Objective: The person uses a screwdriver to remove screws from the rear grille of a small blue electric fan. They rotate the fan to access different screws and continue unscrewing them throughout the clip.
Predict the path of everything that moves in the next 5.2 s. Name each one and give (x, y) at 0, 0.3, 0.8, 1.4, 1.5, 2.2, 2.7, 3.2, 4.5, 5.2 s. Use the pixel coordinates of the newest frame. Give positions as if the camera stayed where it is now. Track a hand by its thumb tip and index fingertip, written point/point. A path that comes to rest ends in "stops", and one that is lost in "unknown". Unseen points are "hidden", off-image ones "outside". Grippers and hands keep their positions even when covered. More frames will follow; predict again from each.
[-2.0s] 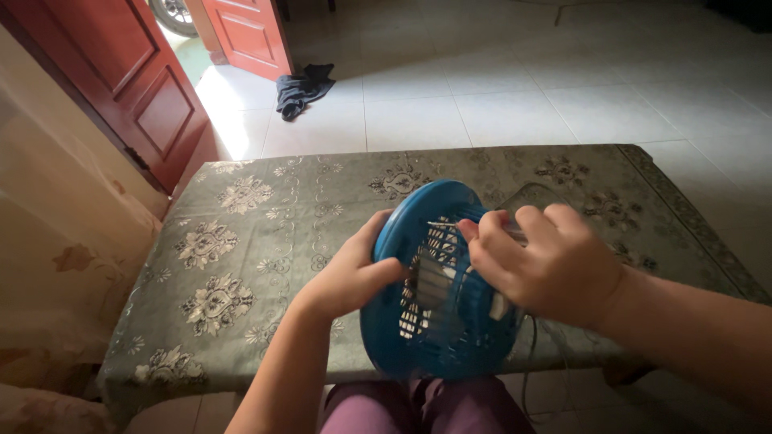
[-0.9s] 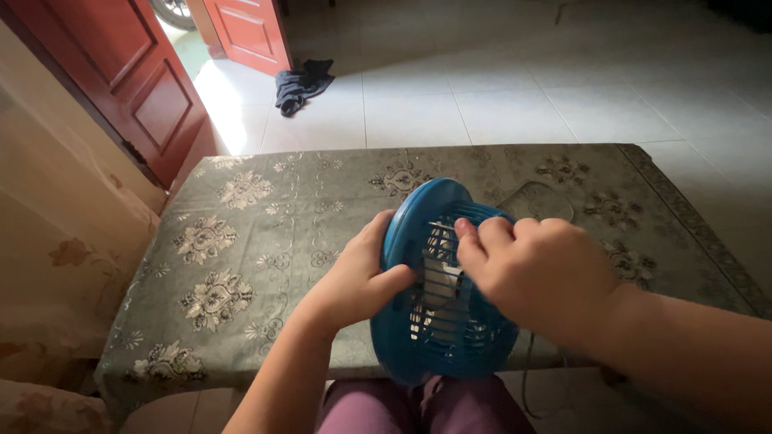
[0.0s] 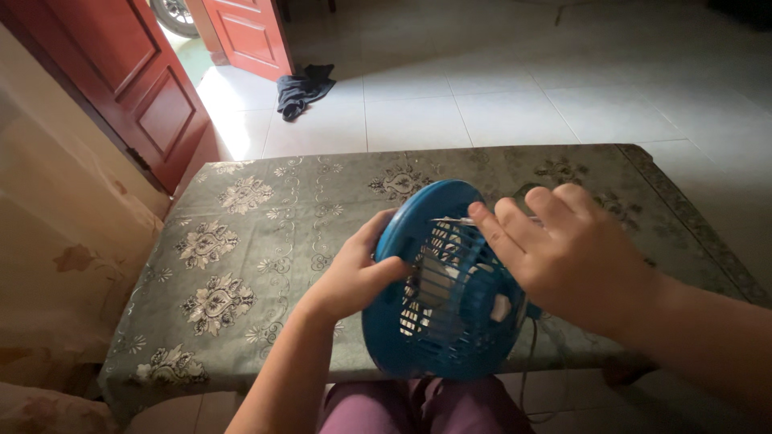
small screwdriver: (482, 223) (480, 230) (475, 228) (469, 226) (470, 226) (465, 230) (466, 228) (471, 232) (468, 236) (463, 237)
right hand: (505, 239)/(480, 209) (500, 258)/(486, 234) (466, 243)/(484, 241) (473, 241)/(475, 232) (468, 238)/(494, 238) (456, 247)/(467, 231) (481, 243)/(463, 226) (483, 255)/(483, 241) (478, 256)/(469, 243) (492, 260)/(460, 231)

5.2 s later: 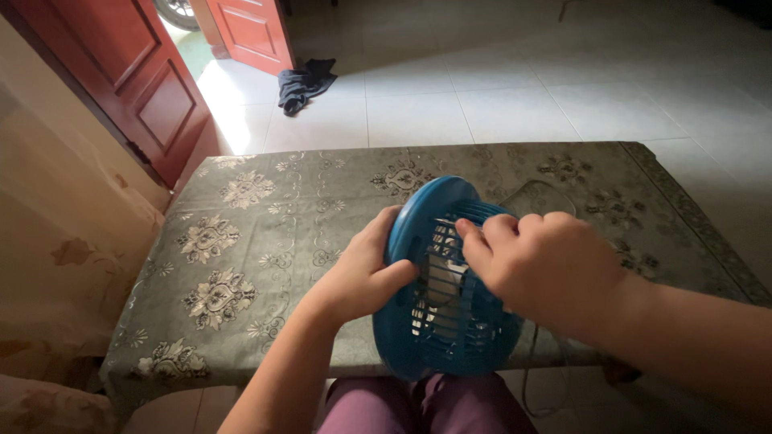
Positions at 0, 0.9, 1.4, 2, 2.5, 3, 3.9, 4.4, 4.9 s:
small blue electric fan: (446, 280) (453, 284) (445, 281) (428, 261) (437, 251) (435, 229) (433, 216) stops
small screwdriver: (468, 229) (477, 236) (521, 210) (524, 198) (526, 189) (513, 141) (497, 122) (490, 125) (496, 130)
left hand: (409, 266)/(410, 210) (416, 270)/(408, 210) (396, 256)/(391, 208) (396, 233)/(349, 209) (392, 232)/(365, 215) (408, 184)/(388, 161) (383, 155)/(371, 149) (376, 163)/(365, 155) (380, 164)/(369, 156)
right hand: (497, 252)/(465, 222) (467, 251)/(465, 240) (512, 235)/(516, 197) (415, 327)/(461, 296) (492, 252)/(507, 201) (494, 140)/(505, 159) (490, 121)/(495, 136) (483, 125)/(488, 140) (487, 129)/(491, 145)

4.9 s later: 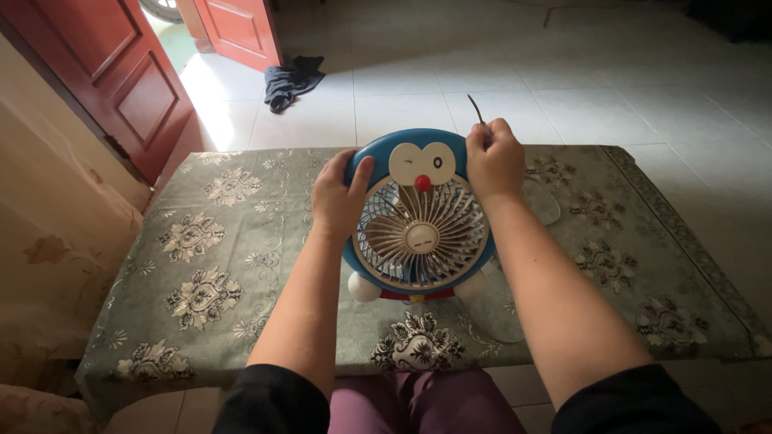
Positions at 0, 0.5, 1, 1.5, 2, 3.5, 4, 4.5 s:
small blue electric fan: (419, 217) (420, 217) (418, 218) (416, 219) (416, 220) (422, 226) (429, 249) (431, 257)
small screwdriver: (485, 128) (487, 130) (482, 129) (479, 131) (480, 131) (491, 141) (530, 153) (505, 271)
left hand: (369, 160)/(358, 152) (371, 161)/(358, 153) (365, 162)/(352, 155) (360, 164)/(349, 157) (360, 163)/(349, 157) (358, 172)/(350, 165) (361, 207)/(354, 190) (365, 219)/(353, 196)
right hand: (476, 127)/(481, 143) (478, 128)/(482, 146) (474, 128)/(477, 145) (471, 129)/(475, 145) (473, 130)/(476, 147) (482, 138)/(487, 155) (526, 169)/(531, 167) (507, 281)/(508, 263)

